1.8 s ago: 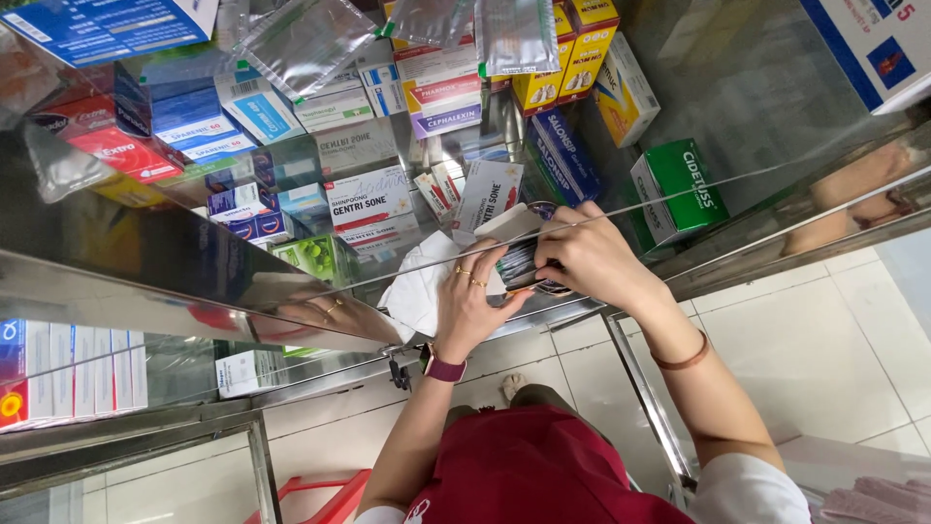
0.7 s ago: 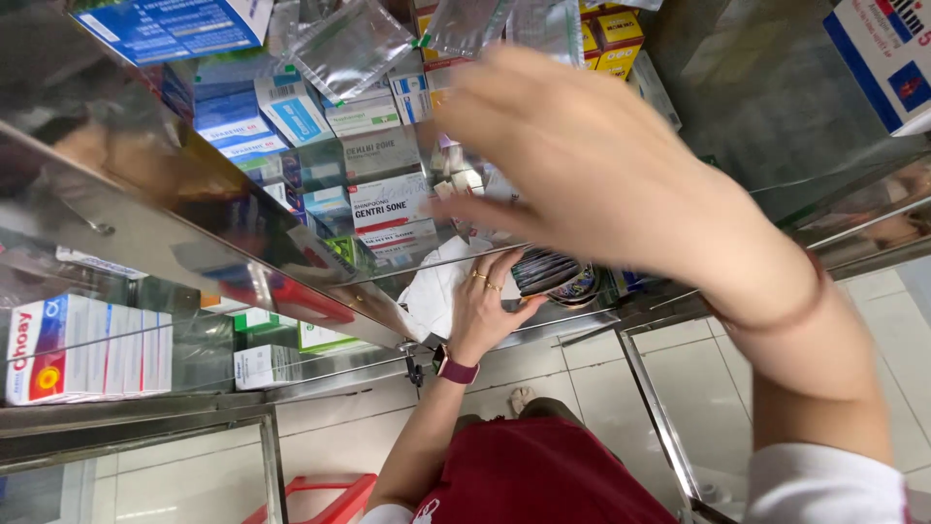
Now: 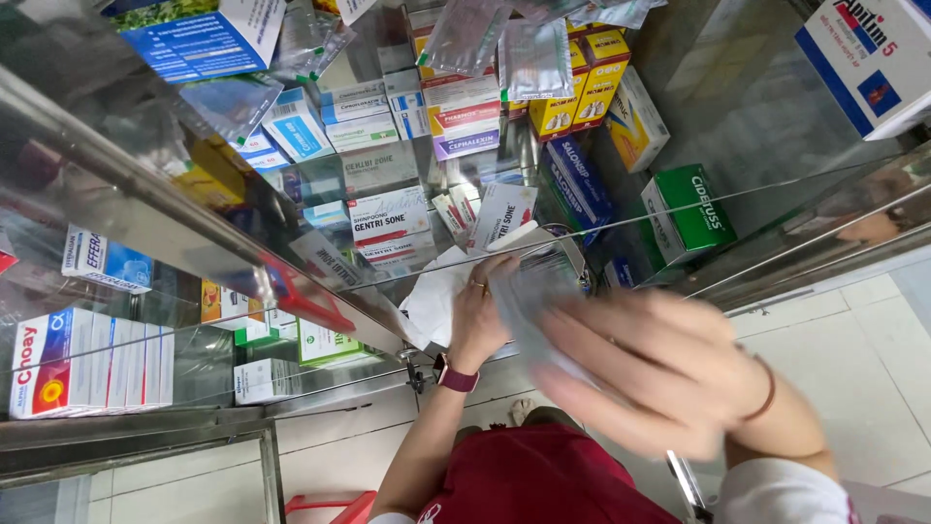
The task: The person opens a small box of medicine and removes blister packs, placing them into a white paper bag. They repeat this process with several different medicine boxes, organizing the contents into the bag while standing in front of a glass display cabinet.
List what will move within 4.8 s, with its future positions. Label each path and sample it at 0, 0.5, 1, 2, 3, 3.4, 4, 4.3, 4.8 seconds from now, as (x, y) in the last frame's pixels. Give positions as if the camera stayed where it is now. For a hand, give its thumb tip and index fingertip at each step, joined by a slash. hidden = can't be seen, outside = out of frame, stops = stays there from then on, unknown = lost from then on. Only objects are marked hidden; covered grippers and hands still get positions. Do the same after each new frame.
red ginger tea box: (535, 265) (540, 273) (536, 277) (541, 276) (536, 272) (550, 280) (546, 278) (541, 272) (540, 274)
silver foil sachet: (538, 309) (549, 265) (539, 276) hidden hidden hidden hidden hidden hidden
left hand: (535, 302)/(515, 259) (543, 305)/(512, 260) (543, 307)/(515, 259) (529, 309)/(511, 259) (521, 290)/(480, 250) (517, 291)/(519, 272) (528, 304)/(526, 281) (518, 300)/(527, 292) (527, 301)/(525, 294)
right hand: (564, 361)/(552, 357) (572, 258)/(566, 243) (560, 279)/(558, 268) (536, 334)/(534, 271) (564, 257)/(564, 224) (567, 266)/(557, 260) (566, 296)/(554, 267) (562, 295)/(555, 276) (554, 306)/(554, 284)

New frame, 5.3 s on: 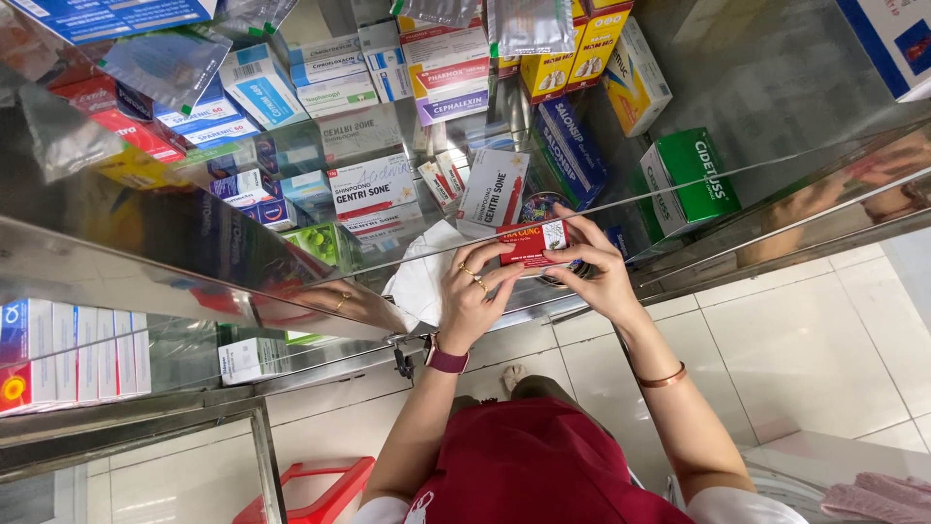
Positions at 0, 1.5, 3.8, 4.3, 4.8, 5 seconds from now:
red ginger tea box: (532, 245) outside outside stops
orange and white tea box: hidden hidden outside outside outside (549, 240)
left hand: (516, 273)/(520, 265) (520, 277)/(510, 257) (508, 270)/(503, 262) (514, 261)/(505, 249) (497, 256)/(489, 248) (482, 252)/(481, 247)
right hand: (547, 275)/(546, 256) (863, 3)/outside outside outside outside (717, 208)/(662, 209)

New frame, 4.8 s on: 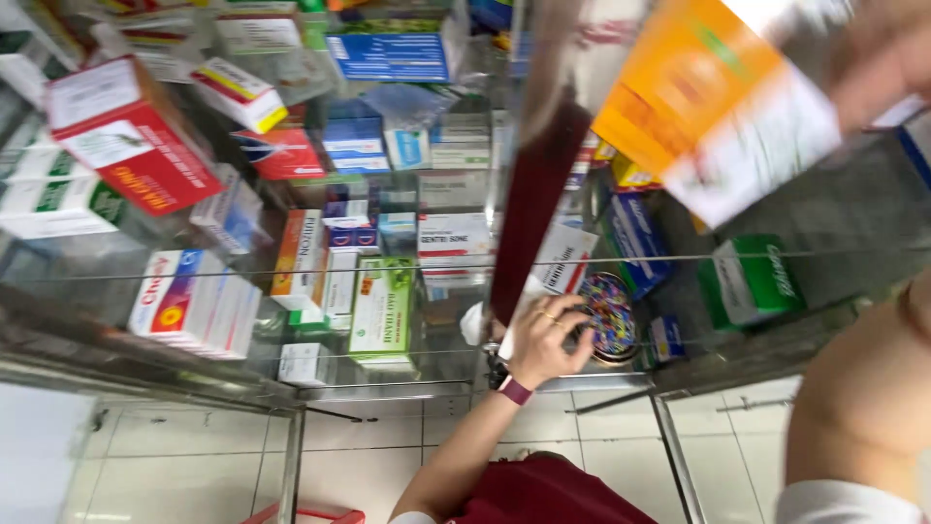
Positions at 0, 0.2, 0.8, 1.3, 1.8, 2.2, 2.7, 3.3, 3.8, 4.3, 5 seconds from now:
orange and white tea box: (716, 114) (713, 318) (628, 322) (622, 314) (626, 309) (617, 309) (621, 309) (626, 328) (632, 323) (627, 326) (618, 327)
silver foil sachet: (669, 135) (669, 135) (669, 135) (669, 135) (669, 135) (669, 135) (669, 135) (669, 135) (669, 135) (718, 367) (597, 312)
left hand: (587, 330)/(580, 322) (577, 323)/(577, 318) (604, 327)/(586, 302) (572, 312)/(588, 296) (583, 324)/(589, 281) (581, 324)/(598, 289) (590, 323)/(603, 299) (616, 345)/(601, 285) stops
right hand: (830, 28)/(795, 34) (851, 334)/(797, 323) (629, 340)/(645, 338) (627, 318)/(643, 285) (631, 308)/(637, 306) (621, 305)/(636, 294) (615, 302)/(633, 275) (664, 354)/(666, 330) (665, 232)/(719, 124) (772, 373)/(842, 348) (635, 315)/(640, 308)

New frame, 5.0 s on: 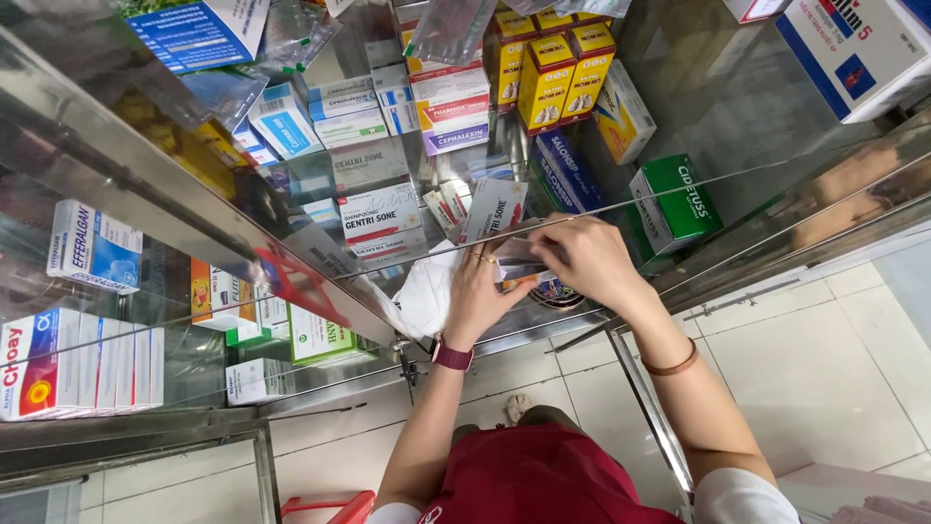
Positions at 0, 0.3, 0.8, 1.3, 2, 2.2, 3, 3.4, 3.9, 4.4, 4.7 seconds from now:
silver foil sachet: (451, 26) (451, 26) (451, 26) (451, 26) (451, 26) (451, 26) (475, 123) (495, 172) (536, 258) (538, 227) (522, 238)
left hand: (535, 284)/(505, 231) (535, 283)/(497, 226) (534, 285)/(496, 228) (532, 284)/(509, 240) (532, 286)/(504, 247) stops
right hand: (537, 250)/(540, 242) (538, 245)/(532, 242) (533, 265)/(532, 245) (528, 233)/(531, 224) (531, 280)/(543, 209) (582, 310)/(599, 237) (512, 297)/(482, 147) (514, 242)/(512, 157) (546, 277)/(543, 201) (554, 241)/(537, 212) (532, 247)/(530, 201)

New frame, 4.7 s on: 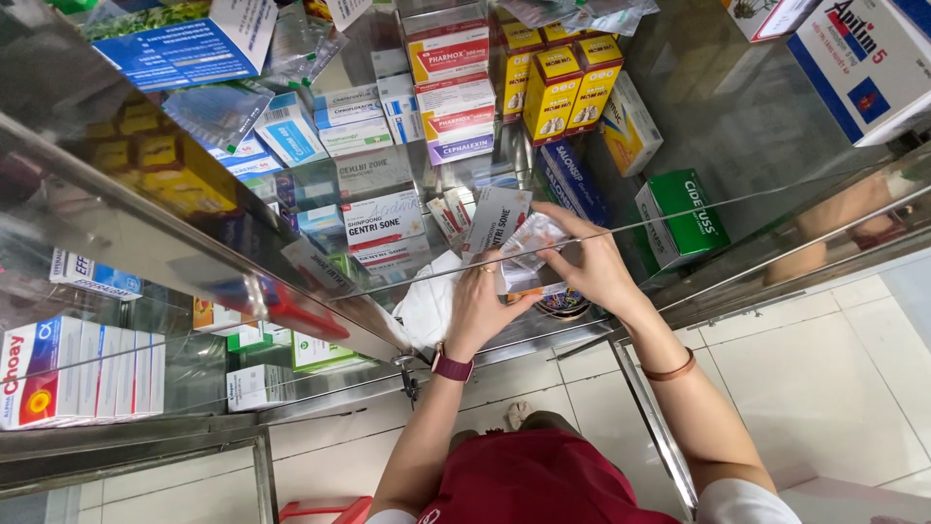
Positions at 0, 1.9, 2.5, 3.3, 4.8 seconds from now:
orange and white tea box: (529, 277) (537, 265) (536, 258) (526, 271) (538, 268)
bunch of silver foil sachets: (575, 13) outside (490, 56) (496, 93) (496, 93)
left hand: (540, 296)/(507, 254) (541, 290)/(512, 251) (539, 285)/(512, 246) (537, 289)/(507, 248) (536, 294)/(517, 270)
right hand: (540, 255)/(538, 209) (503, 19)/outside (452, 169)/(428, 113) (539, 256)/(536, 248) (511, 142)/(508, 123)

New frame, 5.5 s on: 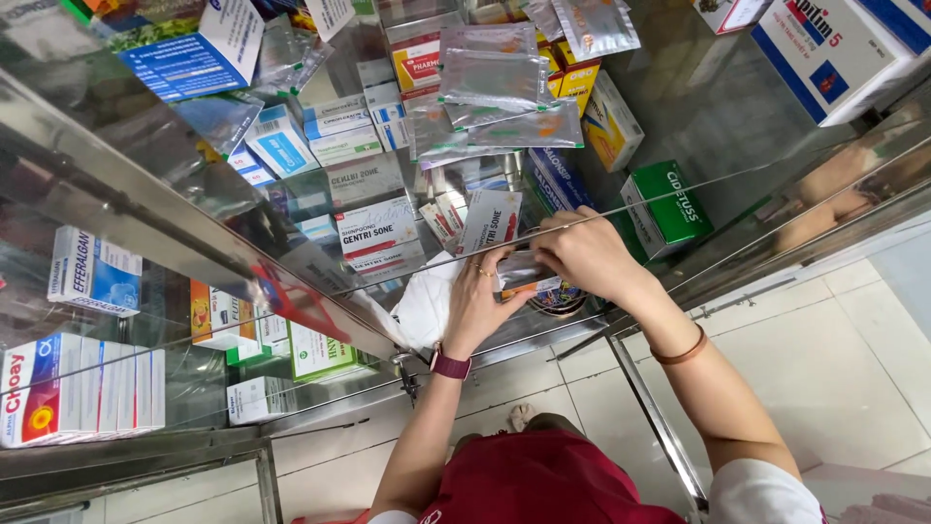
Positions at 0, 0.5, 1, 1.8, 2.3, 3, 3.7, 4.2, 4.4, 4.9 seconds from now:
silver foil sachet: (535, 127) (535, 127) (535, 127) (524, 128) (597, 139) (520, 259) hidden hidden hidden hidden
silver foil sachet: (595, 25) (595, 25) (595, 25) (595, 25) (595, 25) (595, 25) (595, 25) (558, 12) (583, 24) (592, 75)
left hand: (532, 293)/(507, 247) (531, 293)/(501, 243) (531, 294)/(506, 260) (524, 290)/(505, 272) (525, 291)/(507, 269) (524, 291)/(498, 256) (521, 289)/(505, 266) stops
right hand: (540, 259)/(542, 252) (532, 260)/(533, 258) (526, 275)/(531, 246) (544, 139)/(561, 77) (632, 145)/(657, 118) (533, 267)/(536, 260) (535, 347)/(542, 317) (545, 53)/outside (567, 76)/(586, 34) (595, 114)/(644, 56)

